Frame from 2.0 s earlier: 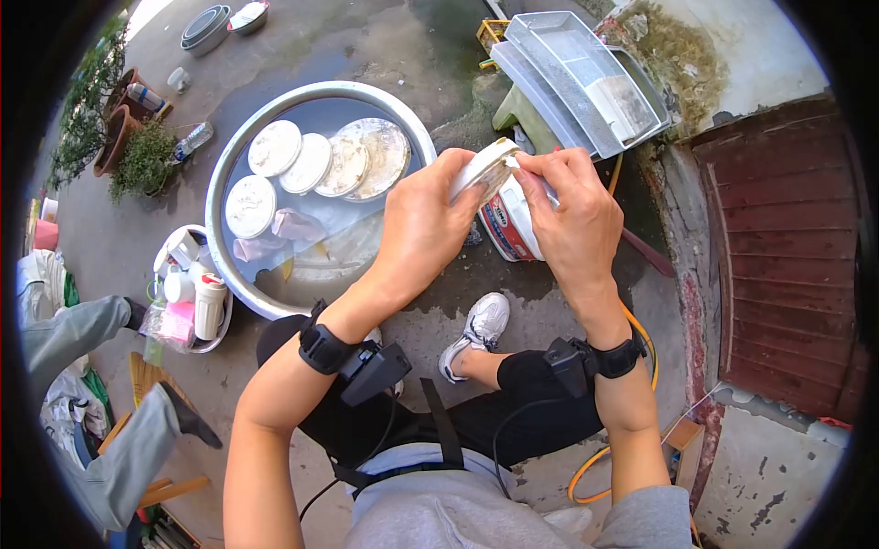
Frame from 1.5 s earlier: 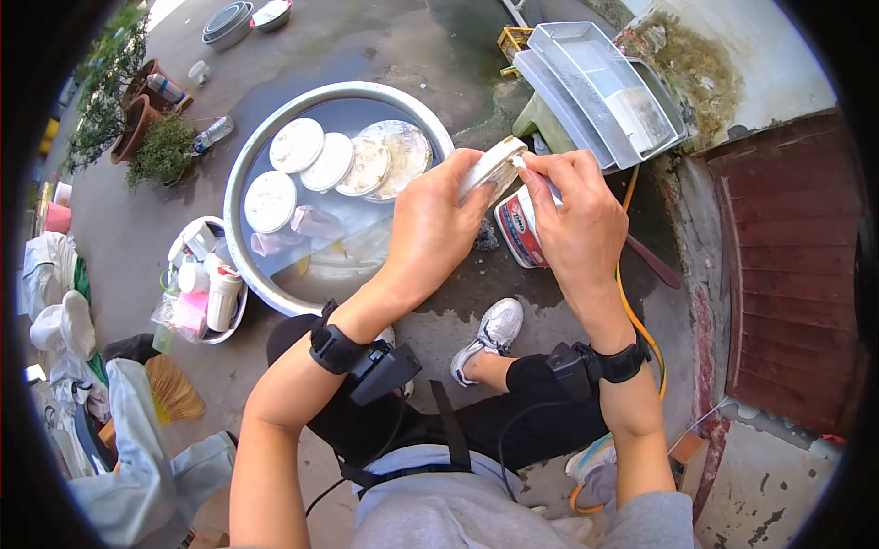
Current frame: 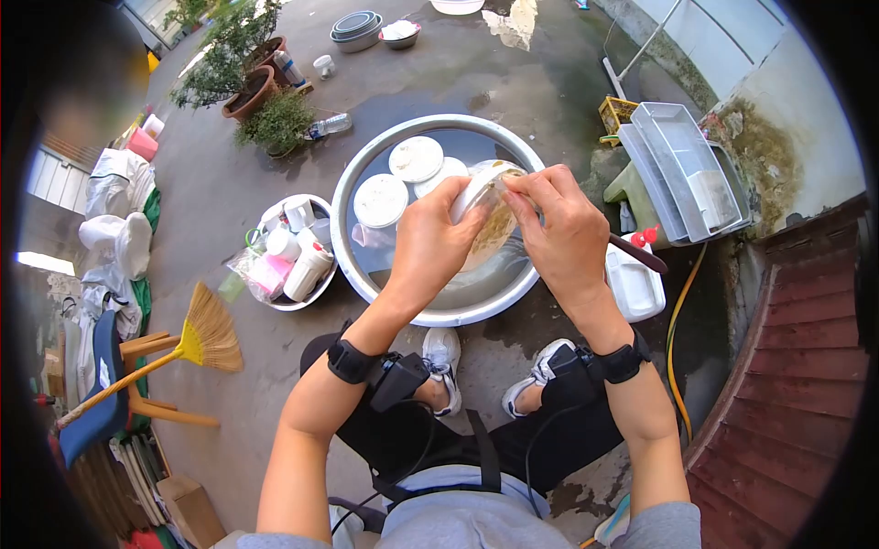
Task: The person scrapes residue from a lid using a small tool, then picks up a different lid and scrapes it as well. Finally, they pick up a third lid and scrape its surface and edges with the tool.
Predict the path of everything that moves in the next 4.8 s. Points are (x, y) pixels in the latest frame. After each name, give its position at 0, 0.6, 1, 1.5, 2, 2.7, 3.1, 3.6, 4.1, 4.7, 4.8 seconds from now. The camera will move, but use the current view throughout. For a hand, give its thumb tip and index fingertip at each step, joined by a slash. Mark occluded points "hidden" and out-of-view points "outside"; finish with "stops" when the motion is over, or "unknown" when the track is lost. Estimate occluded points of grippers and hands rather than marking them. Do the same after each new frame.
round white plastic lid with brown residue: (489, 217) (509, 232) (577, 243) (567, 227) (565, 190) (553, 192) (566, 191) (571, 200) (575, 208) (589, 213) (589, 214)
small utility knife with white handle: hidden hidden (642, 233) (624, 218) (598, 197) (579, 190) (560, 180) (569, 176) (593, 189) (617, 202) (602, 201)
left hand: (482, 208)/(474, 186) (502, 221)/(499, 201) (577, 228)/(571, 207) (563, 211)/(559, 194) (545, 187)/(541, 169) (548, 193)/(540, 166) (553, 192)/(549, 164) (559, 194)/(556, 171) (567, 202)/(564, 178) (579, 201)/(573, 188) (578, 206)/(573, 189)
right hand: (515, 197)/(517, 186) (589, 197)/(601, 203) (643, 238)/(652, 248) (637, 212)/(651, 220) (601, 206)/(603, 192) (587, 210)/(585, 187) (580, 214)/(569, 179) (593, 217)/(577, 175) (597, 215)/(586, 177) (621, 216)/(622, 198) (609, 219)/(611, 203)

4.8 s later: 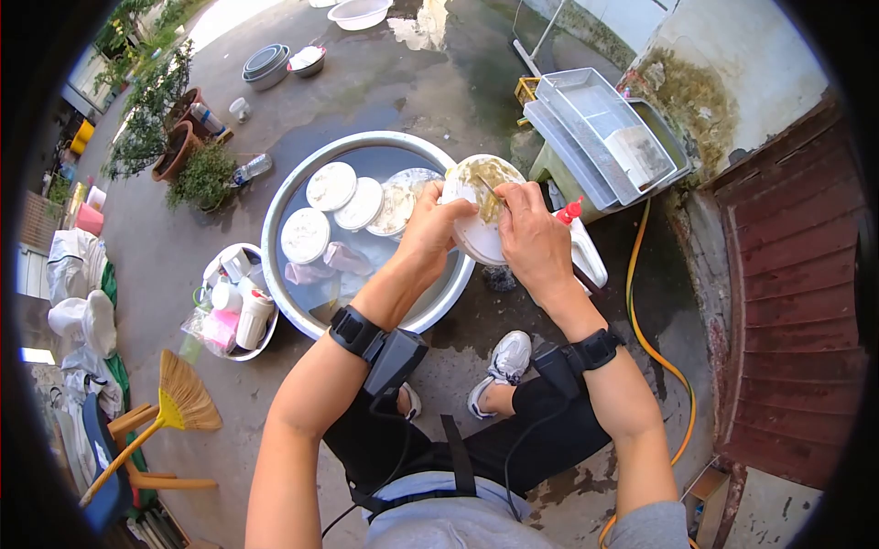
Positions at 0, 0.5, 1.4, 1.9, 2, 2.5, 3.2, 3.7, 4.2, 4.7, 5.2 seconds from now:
round white plastic lid with brown residue: (486, 209) (489, 212) (495, 223) (500, 240) (501, 232) (505, 232) stops
left hand: (470, 204)/(465, 187) (476, 221)/(480, 185) (484, 229)/(488, 192) (495, 243)/(501, 204) (495, 236)/(497, 198) (497, 236)/(501, 199) stops
right hand: (505, 209)/(504, 192) (493, 225)/(496, 216) (501, 223)/(502, 215) (520, 223)/(522, 207) (516, 227)/(517, 212) (525, 225)/(528, 211) (507, 231)/(509, 218) (512, 228)/(516, 219) (512, 231)/(515, 221) (525, 228)/(527, 214) (518, 230)/(520, 221)

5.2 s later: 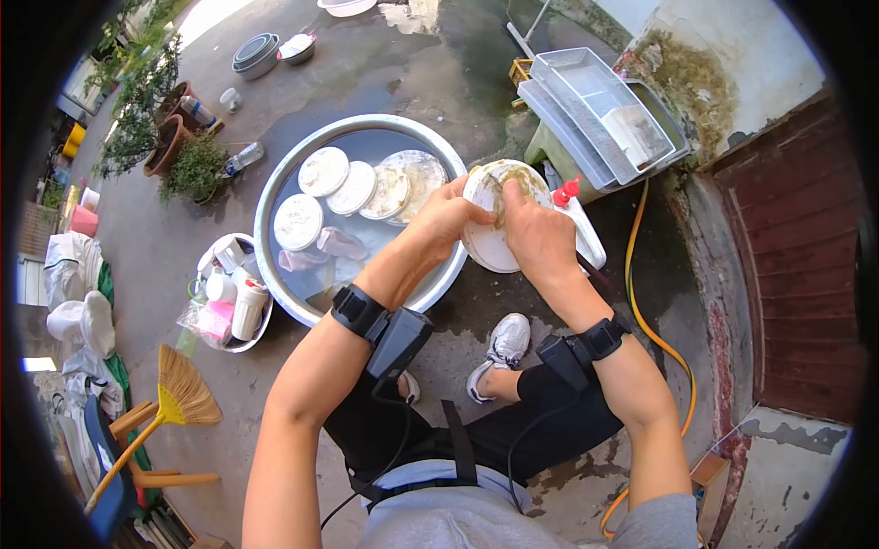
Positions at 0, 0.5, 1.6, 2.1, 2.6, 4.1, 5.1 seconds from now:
small utility knife with white handle: hidden (483, 199) (490, 199) (494, 196) (501, 192) (494, 197) (510, 196)
left hand: (495, 217)/(500, 179) (487, 218)/(496, 184) (499, 221)/(508, 184) (497, 218)/(504, 182) (498, 217)/(503, 180) (490, 212)/(497, 175) (487, 201)/(496, 183)
right hand: (514, 208)/(515, 199) (505, 222)/(503, 213) (504, 216)/(506, 206) (508, 214)/(510, 207) (516, 214)/(515, 202) (511, 214)/(511, 205) (519, 213)/(525, 211)

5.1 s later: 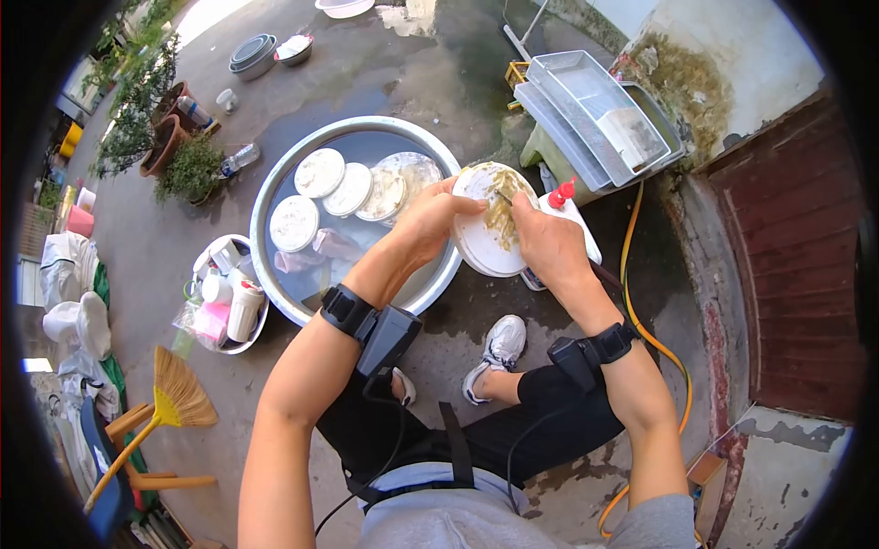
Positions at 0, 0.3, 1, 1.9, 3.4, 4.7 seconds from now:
round white plastic lid with brown residue: (494, 218) (505, 193) (508, 194) (504, 205) stops
left hand: (484, 202)/(493, 184) (474, 159)/(495, 166) (472, 160)/(491, 164) (470, 163)/(491, 170) (482, 172)/(493, 172) (492, 183)/(498, 175)
right hand: (515, 214)/(521, 212) (525, 209)/(526, 193) (509, 213)/(508, 201) (516, 199)/(522, 197) stops

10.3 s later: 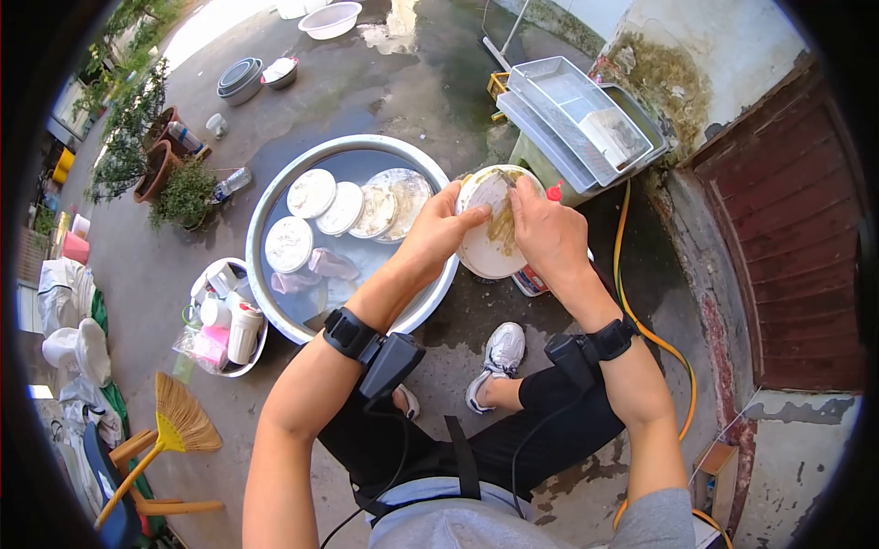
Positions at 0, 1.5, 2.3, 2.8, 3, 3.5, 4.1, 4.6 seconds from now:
round white plastic lid with brown residue: (497, 221) (489, 211) (492, 217) (489, 218) (488, 219) (452, 227) (428, 233) (403, 235)
small utility knife with white handle: hidden (506, 202) (509, 204) (499, 213) (498, 214) (527, 202) (619, 243) (486, 264)
left hand: (491, 207)/(491, 189) (486, 215)/(471, 210) (486, 222)/(474, 213) (486, 224)/(472, 217) (486, 224)/(471, 217) (447, 212)/(436, 192) (417, 224)/(415, 199) (395, 237)/(386, 219)
right hand: (513, 195)/(524, 199) (509, 209)/(528, 225) (516, 208)/(533, 223) (504, 220)/(522, 234) (505, 220)/(521, 233) (533, 208)/(543, 215) (632, 258)/(622, 241) (496, 276)/(496, 267)

